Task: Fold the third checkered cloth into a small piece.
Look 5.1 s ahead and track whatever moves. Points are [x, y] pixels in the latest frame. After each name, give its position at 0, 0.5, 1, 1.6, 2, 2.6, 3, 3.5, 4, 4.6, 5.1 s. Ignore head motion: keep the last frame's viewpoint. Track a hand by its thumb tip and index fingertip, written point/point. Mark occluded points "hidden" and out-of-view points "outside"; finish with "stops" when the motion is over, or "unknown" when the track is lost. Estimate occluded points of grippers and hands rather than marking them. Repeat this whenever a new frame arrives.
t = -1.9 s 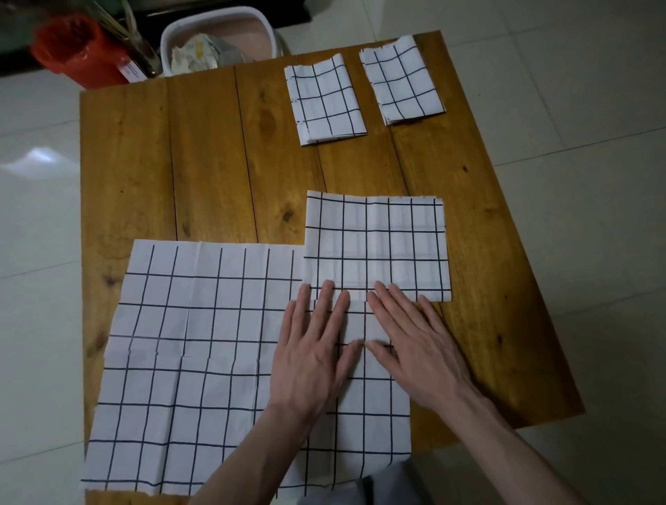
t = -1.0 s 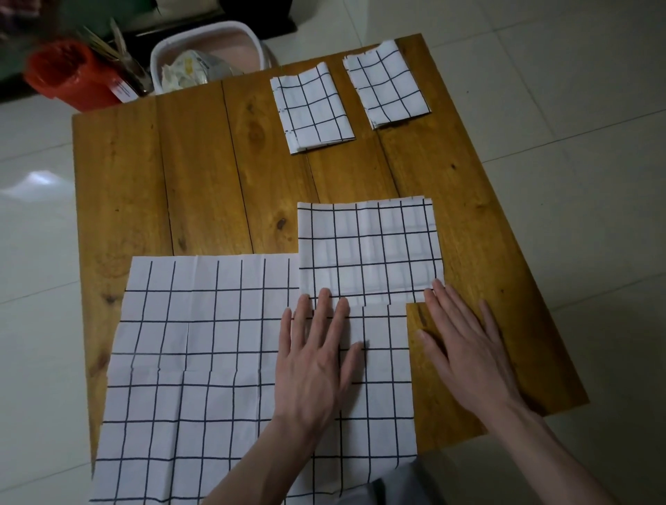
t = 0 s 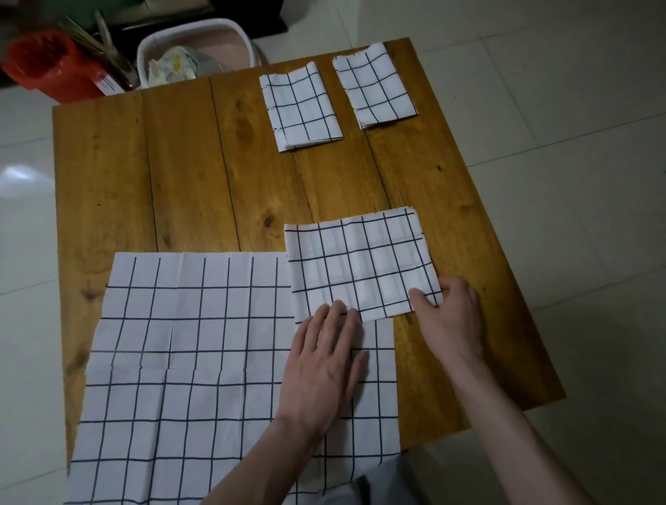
white checkered cloth: [363, 266] [384, 276] [374, 276] [342, 280] [348, 279] [348, 279] [348, 281] [345, 275] [338, 271] stops
left hand: [360, 350]/[349, 310] [363, 350]/[349, 314] [358, 339]/[338, 305] [339, 340]/[318, 302] [333, 340]/[319, 302] [334, 331]/[320, 296] [328, 350]/[340, 311] [330, 325]/[314, 294] [346, 345]/[333, 306] [345, 347]/[329, 304] [346, 354]/[326, 307]
right hand: [415, 287]/[438, 274] [446, 295]/[461, 281] [426, 292]/[421, 282] [347, 332]/[341, 302] [363, 332]/[352, 300] [348, 341]/[345, 298] [390, 280]/[374, 254] [388, 269]/[381, 246] [387, 311]/[382, 277] [343, 346]/[346, 299] [372, 333]/[379, 286]

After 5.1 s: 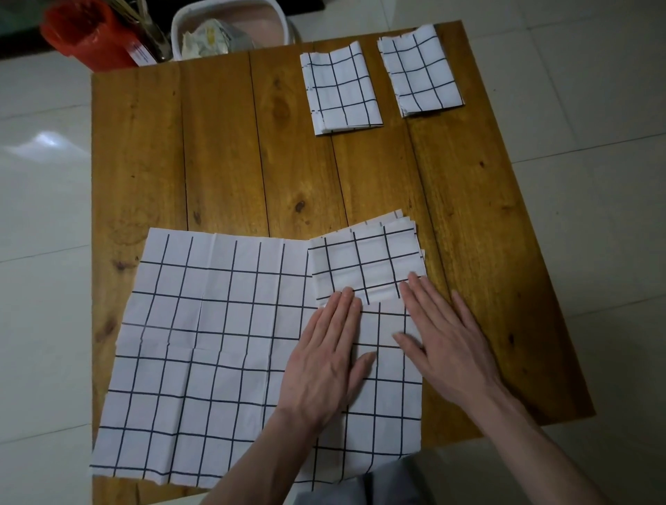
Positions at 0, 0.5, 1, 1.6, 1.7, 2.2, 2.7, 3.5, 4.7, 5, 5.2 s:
white checkered cloth: [366, 261] [366, 261] [365, 258] [388, 252] [390, 253] [408, 277] [409, 281] [459, 331] hidden hidden hidden
left hand: [370, 349]/[352, 299] [365, 334]/[355, 299] [338, 323]/[360, 287] [371, 312]/[391, 282] [382, 310]/[399, 282] [390, 295]/[388, 273] [381, 271]/[375, 292] [360, 312]/[357, 312] unknown
right hand: [398, 330]/[408, 283] [407, 321]/[416, 279] [414, 305]/[414, 281] [424, 278]/[457, 268] [420, 274]/[442, 274] [431, 283]/[421, 278] [445, 273]/[434, 262] [535, 310]/[555, 287] unknown

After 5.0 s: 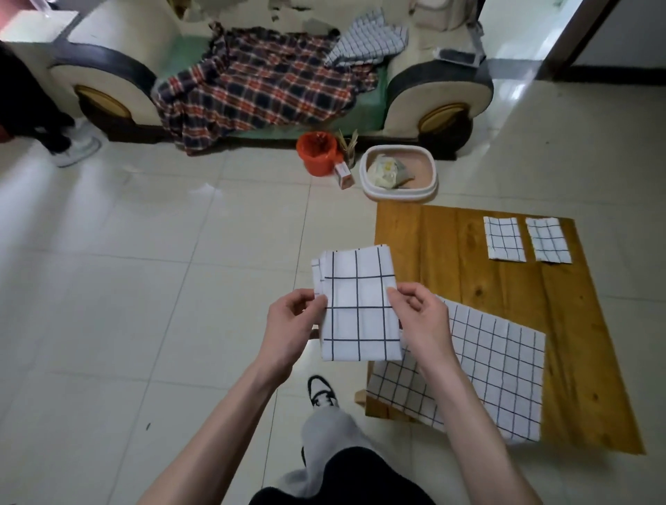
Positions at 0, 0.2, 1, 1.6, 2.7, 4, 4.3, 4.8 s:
white checkered cloth: [358, 304] [348, 260] [332, 131] [349, 51] [489, 60] [494, 183] [473, 209] [457, 231]
left hand: [322, 299]/[327, 306] [317, 254]/[318, 262] [310, 119]/[311, 122] [337, 41]/[335, 46] [489, 45]/[481, 50] [509, 184]/[514, 191] [485, 211]/[492, 215] [471, 233]/[475, 237]
right hand: [391, 290]/[388, 288] [378, 250]/[377, 248] [356, 132]/[359, 134] [371, 53]/[370, 54] [499, 73]/[501, 76] [479, 185]/[476, 182] [459, 211]/[457, 209] [445, 230]/[442, 231]

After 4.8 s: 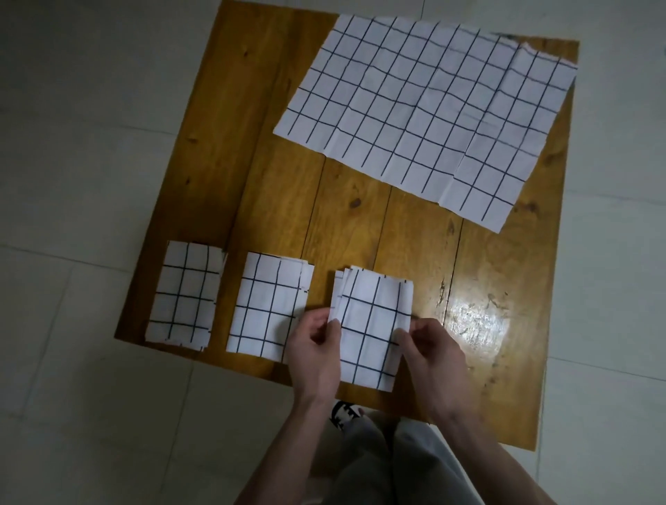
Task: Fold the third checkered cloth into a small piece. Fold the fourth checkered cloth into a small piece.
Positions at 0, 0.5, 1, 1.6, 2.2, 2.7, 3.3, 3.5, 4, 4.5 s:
white checkered cloth: [369, 328] [376, 330] [381, 340] stops
left hand: [336, 322]/[333, 308] [344, 327]/[339, 312] [356, 323]/[341, 290] unknown
right hand: [401, 328]/[403, 330] [400, 334]/[408, 327] [425, 346]/[435, 322] unknown

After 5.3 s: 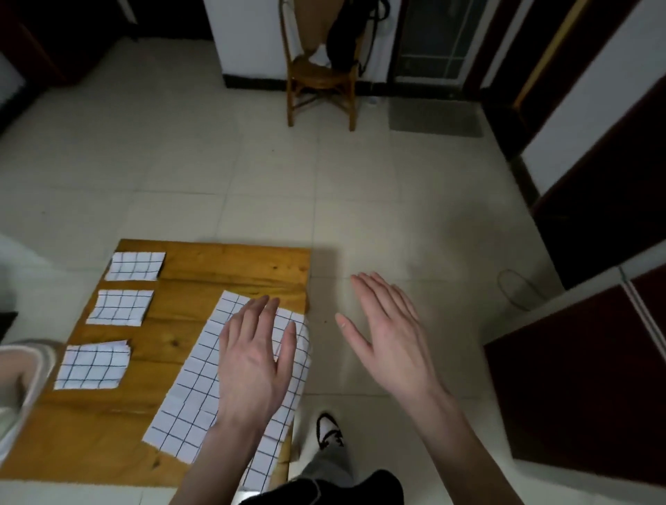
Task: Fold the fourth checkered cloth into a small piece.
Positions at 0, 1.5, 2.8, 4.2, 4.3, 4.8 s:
white checkered cloth: [221, 383] [221, 383] [230, 358] [225, 353] [219, 352] [208, 326]
left hand: [287, 325]/[274, 304] [223, 355]/[212, 365] [237, 365]/[218, 366] [221, 374]/[218, 370] [215, 368]/[213, 366] [164, 352]/[163, 356]
right hand: [343, 311]/[357, 277] [228, 327]/[211, 316] [245, 337]/[229, 326] [225, 339]/[219, 342] [224, 333]/[216, 338] [202, 293]/[200, 292]

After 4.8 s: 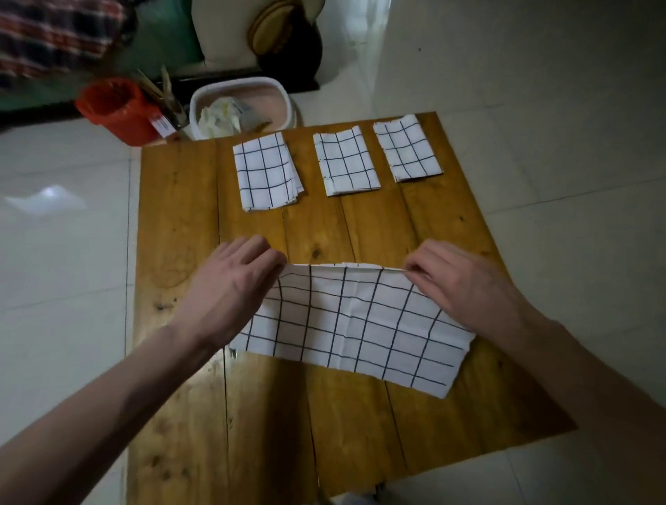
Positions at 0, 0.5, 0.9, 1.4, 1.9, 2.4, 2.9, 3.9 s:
white checkered cloth: [352, 312] [365, 229] [361, 282] [364, 311] stops
left hand: [279, 267]/[278, 263] [262, 236]/[275, 215] [263, 356]/[295, 323] [280, 395]/[295, 358] [350, 423]/[335, 370] [322, 419]/[306, 371] [304, 420]/[287, 373] [350, 387]/[342, 342]
right hand: [409, 276]/[410, 272] [485, 235]/[479, 217] [468, 342]/[458, 318] [454, 379]/[451, 355] [334, 424]/[349, 367] [358, 420]/[368, 368] [424, 395]/[444, 354] [455, 365]/[476, 345]

